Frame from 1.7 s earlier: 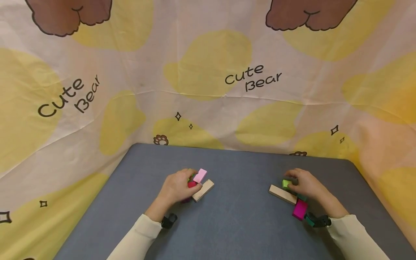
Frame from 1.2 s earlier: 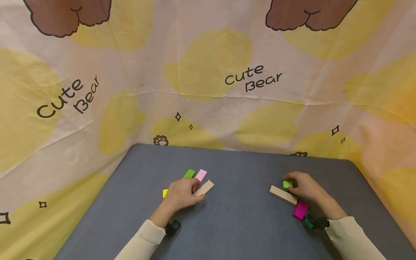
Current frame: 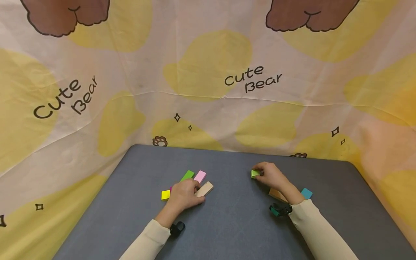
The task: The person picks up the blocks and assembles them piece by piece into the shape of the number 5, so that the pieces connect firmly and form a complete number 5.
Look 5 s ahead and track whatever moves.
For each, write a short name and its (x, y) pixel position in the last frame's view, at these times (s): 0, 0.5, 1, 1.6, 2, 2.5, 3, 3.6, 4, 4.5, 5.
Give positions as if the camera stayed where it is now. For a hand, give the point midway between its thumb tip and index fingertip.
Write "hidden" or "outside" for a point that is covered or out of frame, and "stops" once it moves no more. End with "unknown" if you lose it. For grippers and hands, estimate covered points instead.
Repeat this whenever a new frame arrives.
long natural wood block: (203, 191) (204, 190) (207, 189) (223, 177) (232, 171) stops
left hand: (198, 195) (201, 194) (204, 192) (221, 179) (230, 172) (234, 173) (233, 173) (233, 173) (233, 171) (217, 172) (205, 180)

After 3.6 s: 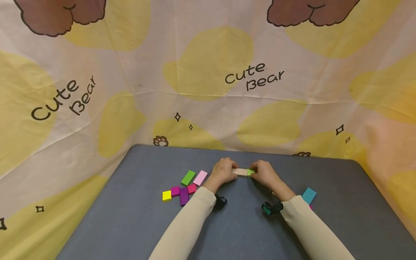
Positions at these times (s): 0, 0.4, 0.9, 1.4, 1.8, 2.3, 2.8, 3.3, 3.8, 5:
light pink block: (200, 178) (200, 178) (200, 178) (200, 178) (202, 179) (203, 180) (211, 175) (219, 173) stops
left hand: (235, 173) (234, 171) (218, 172) (206, 181) (203, 180) (204, 181) (212, 178) (219, 175) stops

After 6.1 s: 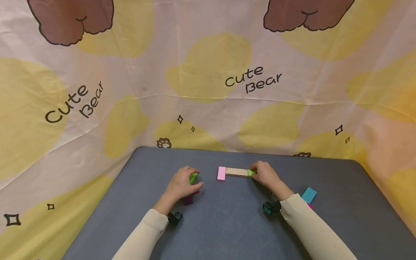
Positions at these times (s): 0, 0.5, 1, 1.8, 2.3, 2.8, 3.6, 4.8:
green rectangular block: (193, 177) (192, 176) (192, 176) (194, 172) (207, 177) (215, 182) (218, 185) (219, 186)
left hand: (199, 179) (194, 175) (193, 176) (194, 172) (207, 177) (215, 182) (218, 186) (219, 186)

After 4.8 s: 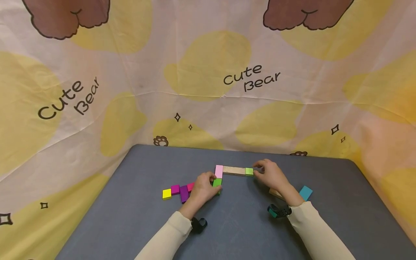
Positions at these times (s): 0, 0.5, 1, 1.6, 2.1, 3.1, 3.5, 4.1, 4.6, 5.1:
long natural wood block: (275, 193) (275, 193) (275, 193) (277, 191) (272, 190) (241, 192) (234, 192) (229, 193) stops
right hand: (252, 170) (268, 183) (273, 190) (273, 193) (270, 190) (238, 192) (232, 192) (227, 195) stops

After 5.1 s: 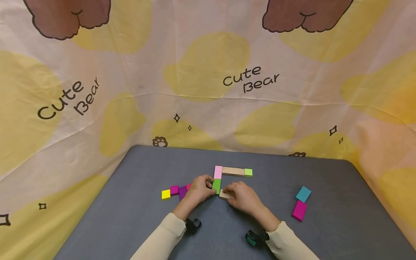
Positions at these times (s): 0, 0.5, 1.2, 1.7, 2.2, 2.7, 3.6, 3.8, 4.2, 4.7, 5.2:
magenta rectangular block: (299, 210) (299, 210) (299, 210) (299, 210) (299, 210) (298, 209) (298, 209) (298, 209) (291, 209) (270, 206) (253, 207)
right hand: (224, 196) (223, 194) (241, 192) (261, 193) (281, 200) (295, 208) (296, 212) (296, 212) (289, 211) (268, 209) (252, 210)

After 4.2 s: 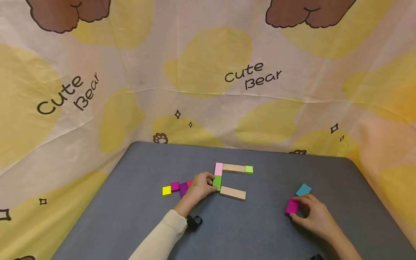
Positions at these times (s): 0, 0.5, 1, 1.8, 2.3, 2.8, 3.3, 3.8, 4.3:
magenta rectangular block: (292, 207) (270, 204) (254, 204) (248, 203) stops
right hand: (289, 209) (269, 206) (252, 207) (246, 206) (246, 204) (251, 196) (262, 188) (277, 184) (291, 184)

